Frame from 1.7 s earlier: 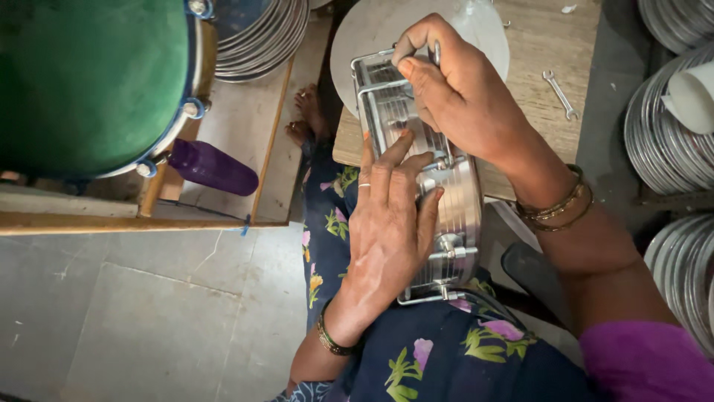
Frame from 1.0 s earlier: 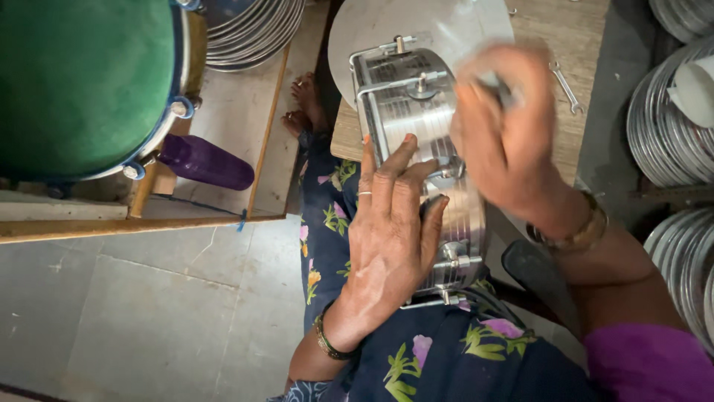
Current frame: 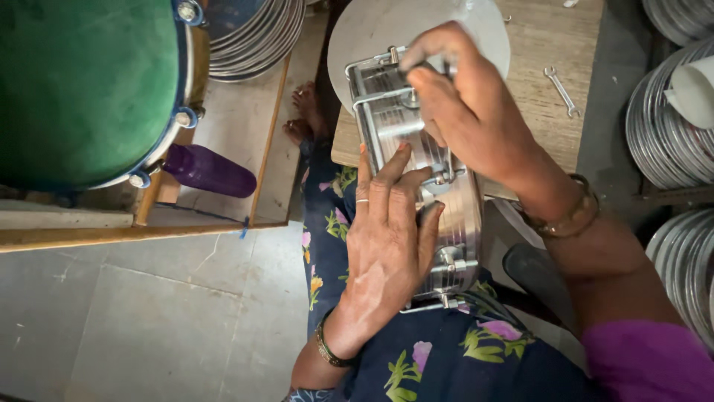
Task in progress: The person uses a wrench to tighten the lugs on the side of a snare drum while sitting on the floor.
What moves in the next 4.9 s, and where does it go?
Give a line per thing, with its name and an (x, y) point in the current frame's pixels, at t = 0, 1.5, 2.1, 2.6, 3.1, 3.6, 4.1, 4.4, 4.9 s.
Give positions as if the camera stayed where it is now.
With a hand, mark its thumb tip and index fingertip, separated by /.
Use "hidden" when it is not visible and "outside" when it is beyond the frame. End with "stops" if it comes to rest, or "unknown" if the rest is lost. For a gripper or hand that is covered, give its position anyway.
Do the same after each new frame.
silver metal snare drum: (419, 181) (410, 192) (414, 189) (416, 208) (400, 180) (411, 179) (411, 174) (426, 178) (434, 184)
large steel open-ended wrench: (446, 117) (491, 189) (452, 123) (506, 99) (474, 134) (477, 132) (492, 129) (496, 145) (590, 132)
left hand: (437, 206)/(423, 167) (433, 213)/(415, 177) (432, 208)/(414, 171) (417, 207)/(376, 160) (346, 168)/(376, 160) (353, 173)/(371, 160) (345, 178)/(387, 170) (422, 242)/(400, 167) (421, 215)/(425, 204)
right hand: (424, 80)/(419, 68) (473, 164)/(482, 146) (427, 79)/(423, 69) (504, 37)/(496, 24) (476, 127)/(465, 124) (476, 131)/(467, 127) (487, 128)/(482, 121) (487, 141)/(481, 141) (586, 107)/(581, 91)

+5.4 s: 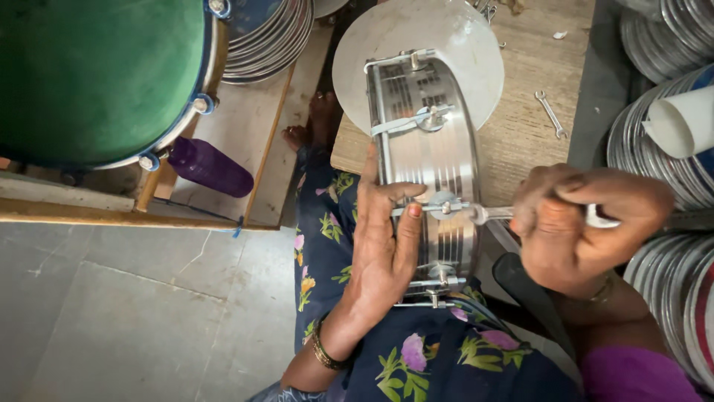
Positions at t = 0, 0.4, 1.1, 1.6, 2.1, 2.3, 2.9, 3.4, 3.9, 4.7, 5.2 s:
large steel open-ended wrench: (542, 214) (489, 248) (490, 232) (528, 177) (474, 149) (544, 199) (508, 165) (474, 162) (491, 232) (486, 174) (496, 225)
left hand: (413, 204)/(417, 186) (417, 207)/(417, 197) (404, 208)/(419, 195) (396, 205)/(414, 196) (402, 209)/(416, 202) (399, 211)/(415, 201) (402, 207)/(383, 160) (408, 211)/(397, 156) (409, 210)/(400, 156) (409, 211)/(398, 158) (417, 212)/(394, 158)
right hand: (549, 199)/(578, 186) (472, 255)/(491, 258) (484, 252)/(502, 245) (535, 152)/(552, 136) (475, 102)/(465, 91) (528, 176)/(533, 170) (507, 135)/(518, 117) (460, 132)/(457, 111) (480, 225)/(489, 216) (467, 151)/(471, 131) (484, 225)/(482, 223)

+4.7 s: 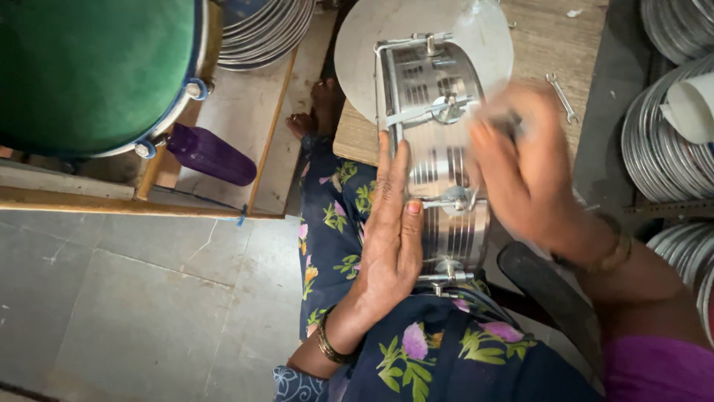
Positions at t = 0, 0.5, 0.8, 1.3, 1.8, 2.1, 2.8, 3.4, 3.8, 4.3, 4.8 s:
large steel open-ended wrench: (493, 162) (502, 215) (486, 150) (506, 225) (546, 198) (518, 213) (522, 223) (518, 235) (507, 171) (509, 238) (513, 169)
left hand: (411, 200)/(401, 144) (420, 201)/(397, 144) (428, 209)/(402, 145) (426, 213)/(407, 149) (421, 207)/(403, 145) (422, 213)/(405, 149) (422, 216)/(403, 153) stops
right hand: (473, 138)/(478, 116) (490, 215)/(488, 213) (471, 119)/(473, 99) (489, 203)/(504, 191) (526, 175)/(546, 148) (492, 179)/(500, 157) (489, 174)/(500, 160) (495, 219)/(520, 202) (494, 134)/(503, 120) (482, 239)/(489, 245) (507, 133)/(517, 115)

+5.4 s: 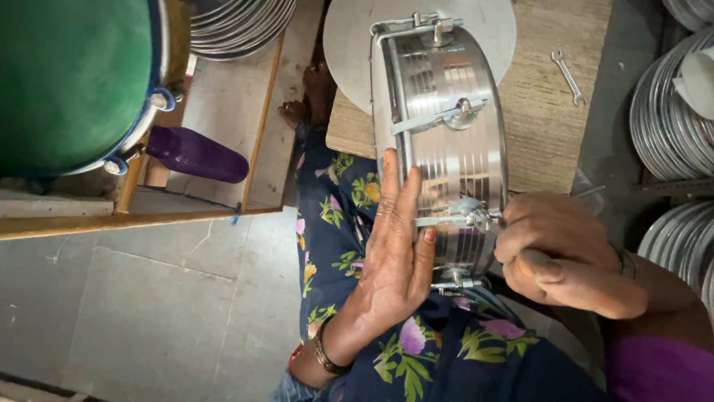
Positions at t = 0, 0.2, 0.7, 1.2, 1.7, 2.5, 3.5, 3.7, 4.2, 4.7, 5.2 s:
silver metal snare drum: (441, 152) (439, 150) (439, 163) (434, 161) (434, 144) (435, 144) (427, 148) (427, 148) (436, 141) (432, 149) (424, 161)
large steel open-ended wrench: (522, 246) (540, 223) (521, 170) (512, 261) (544, 205) (536, 265) (580, 231) (549, 257) (572, 257) (534, 176) (509, 227)
left hand: (427, 227)/(410, 167) (425, 227)/(409, 166) (425, 228)/(412, 168) (423, 233)/(443, 198) (429, 234)/(457, 209) (433, 235)/(459, 212) (428, 233)/(449, 210) (429, 232)/(451, 209) (436, 239)/(468, 212) (431, 226)/(457, 201) (409, 246)/(430, 233)
right hand: (526, 263)/(541, 252) (525, 204)/(551, 190) (523, 132)/(527, 111) (495, 268)/(530, 279) (532, 168)/(555, 146) (547, 299)/(524, 293) (603, 212)/(613, 203) (567, 266)/(550, 266) (603, 252)/(557, 264) (539, 131)/(554, 106) (511, 193)/(523, 176)

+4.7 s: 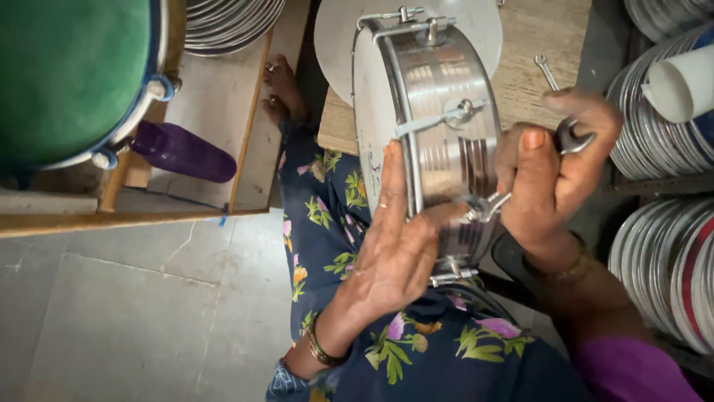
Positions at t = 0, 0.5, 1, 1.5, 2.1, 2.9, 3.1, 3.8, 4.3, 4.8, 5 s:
silver metal snare drum: (428, 145) (421, 158) (419, 175) (425, 177) (420, 177) (417, 180) (414, 180) (410, 182) (412, 185) (418, 176) (417, 177)
large steel open-ended wrench: (533, 173) (509, 224) (515, 238) (590, 187) (538, 158) (524, 166) (514, 192) (480, 223) (536, 209) (557, 131) (501, 99)
left hand: (428, 224)/(455, 199) (405, 245)/(427, 231) (387, 219)/(371, 194) (376, 188)/(373, 178) (373, 196)/(366, 186) (403, 226)/(363, 193) (392, 225)/(362, 189) (391, 219)/(361, 175) (373, 195)/(365, 174) (369, 182)/(365, 167) (368, 182)/(365, 167)
right hand: (538, 128)/(553, 103) (511, 190)/(523, 173) (516, 214)/(531, 193) (631, 167)/(659, 140) (559, 141)/(587, 101) (547, 153)/(572, 125) (525, 182)/(559, 167) (475, 228)/(487, 210) (547, 219)/(588, 216) (590, 109)/(612, 61) (511, 51)/(506, 6)

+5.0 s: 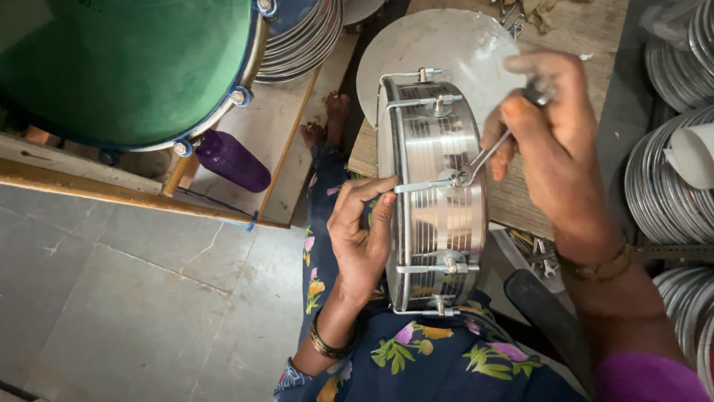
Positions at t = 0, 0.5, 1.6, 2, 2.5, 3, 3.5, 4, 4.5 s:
large steel open-ended wrench: (504, 134) (501, 216) (551, 210) (548, 213) (500, 146) (500, 227) (494, 147) (554, 217) (556, 202)
right hand: (513, 99)/(510, 69) (485, 225)/(502, 227) (565, 219)/(591, 212) (563, 224)/(590, 211) (516, 110)/(510, 89) (497, 252)/(505, 250) (498, 125)/(496, 109) (551, 234)/(565, 227) (578, 215)/(599, 193)

